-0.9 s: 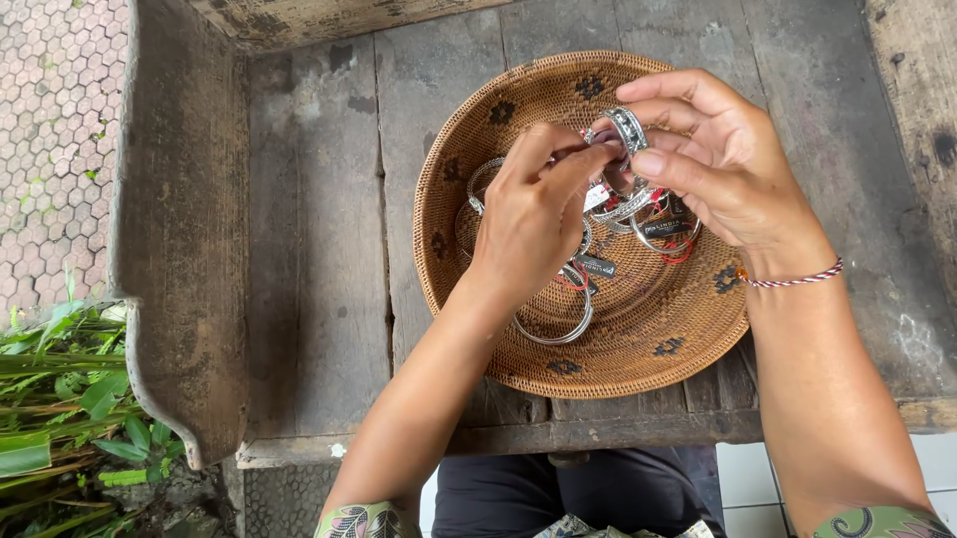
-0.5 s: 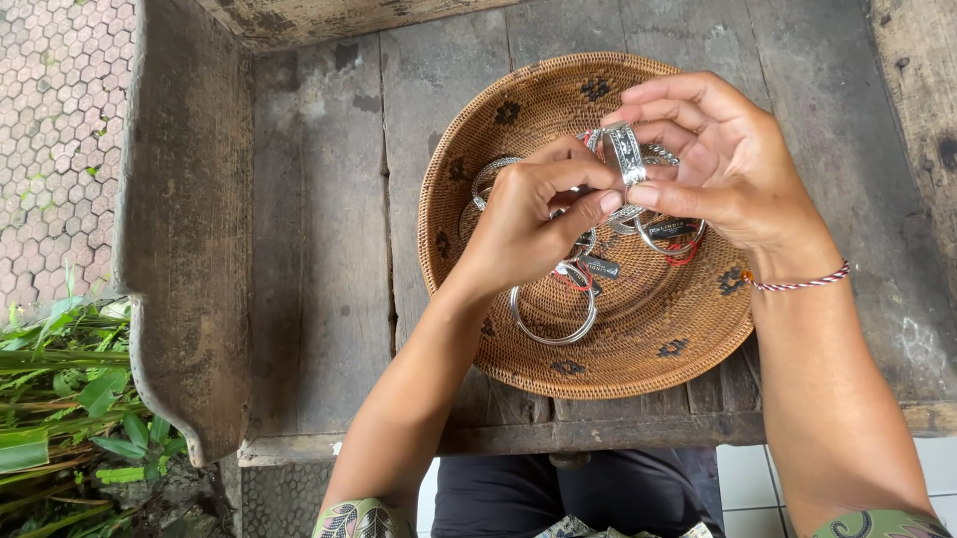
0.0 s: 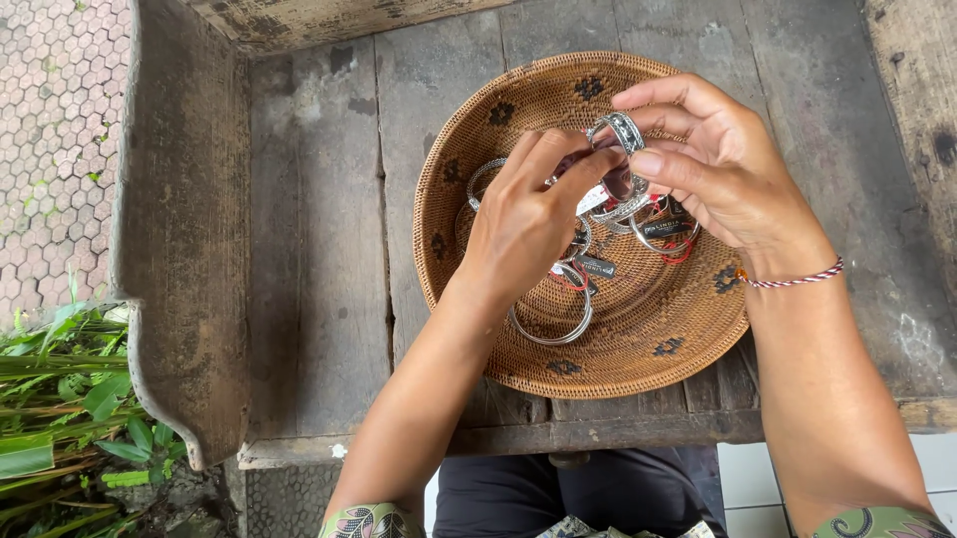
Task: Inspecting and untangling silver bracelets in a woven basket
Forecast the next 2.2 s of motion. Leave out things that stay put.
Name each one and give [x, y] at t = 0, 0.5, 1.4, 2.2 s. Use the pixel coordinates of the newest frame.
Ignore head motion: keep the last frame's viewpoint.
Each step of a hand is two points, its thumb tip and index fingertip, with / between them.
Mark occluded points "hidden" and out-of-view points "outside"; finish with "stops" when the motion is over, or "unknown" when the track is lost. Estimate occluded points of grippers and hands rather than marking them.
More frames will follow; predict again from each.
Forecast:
left hand: [580, 165]/[614, 150] [610, 200]/[618, 196] [611, 201]/[623, 194] [605, 190]/[609, 195]
right hand: [635, 159]/[623, 105] [632, 179]/[629, 101] [626, 163]/[623, 100] [622, 165]/[604, 120]

